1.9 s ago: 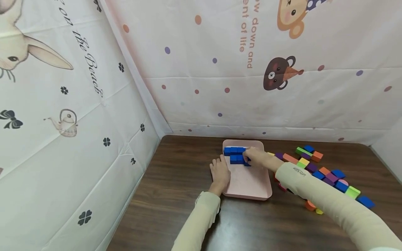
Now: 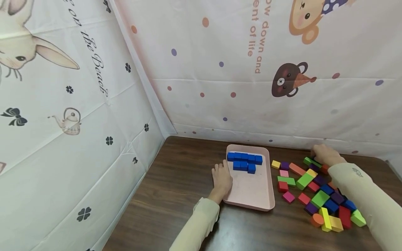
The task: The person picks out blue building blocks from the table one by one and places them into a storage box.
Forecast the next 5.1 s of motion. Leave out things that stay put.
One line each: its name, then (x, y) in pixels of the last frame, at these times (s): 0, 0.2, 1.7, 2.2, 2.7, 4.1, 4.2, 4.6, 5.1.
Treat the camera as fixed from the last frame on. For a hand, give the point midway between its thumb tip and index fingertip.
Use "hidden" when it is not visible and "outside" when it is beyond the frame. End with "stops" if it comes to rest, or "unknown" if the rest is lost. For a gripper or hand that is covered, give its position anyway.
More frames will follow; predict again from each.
blue cube block: hidden (318, 157) (262, 169) (258, 172) stops
blue cube block: (327, 190) (327, 190) (327, 190) (327, 190) (327, 190) (327, 193) (327, 193) (327, 191) (306, 172)
right hand: (320, 158) (320, 155) (262, 170) (259, 172) (259, 171) (326, 192) (326, 192) (327, 190) (304, 175)

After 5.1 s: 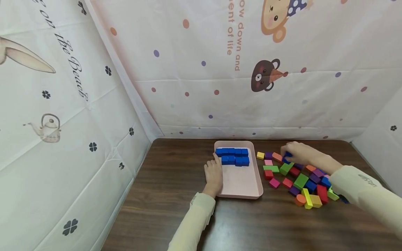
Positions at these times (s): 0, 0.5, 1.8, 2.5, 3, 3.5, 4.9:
blue cube block: (287, 158) (241, 167) (233, 168) stops
blue cube block: (323, 170) (323, 170) (323, 170) (323, 170) hidden hidden (239, 168)
right hand: (285, 160) (242, 169) (283, 156) (324, 169) unknown

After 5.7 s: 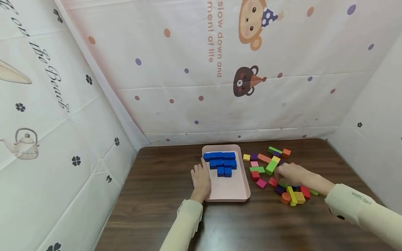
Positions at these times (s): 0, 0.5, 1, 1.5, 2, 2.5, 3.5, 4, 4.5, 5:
blue cube block: hidden (290, 180) (265, 172) (241, 165) (235, 169) (233, 173) stops
blue cube block: (307, 179) (307, 179) (307, 179) (307, 179) (307, 179) (307, 179) (307, 179) (305, 176) (293, 164) (254, 167)
right hand: (281, 182) (295, 184) (278, 171) (242, 168) (236, 170) (235, 174) (313, 179) (308, 180) (294, 167) (254, 170)

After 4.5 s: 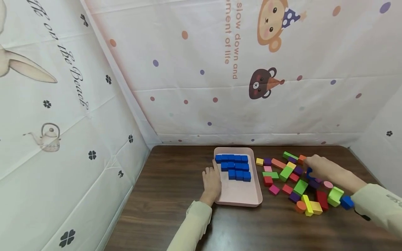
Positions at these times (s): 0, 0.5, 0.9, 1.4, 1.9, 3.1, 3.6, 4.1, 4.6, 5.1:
blue cube block: (310, 172) (267, 172) (247, 180) (241, 185) stops
blue cube block: (347, 202) (347, 202) (347, 202) (347, 202) (347, 202) (347, 202) (316, 193) (290, 185) (268, 178) (251, 183)
right hand: (311, 175) (267, 175) (247, 184) (240, 188) (247, 180) unknown

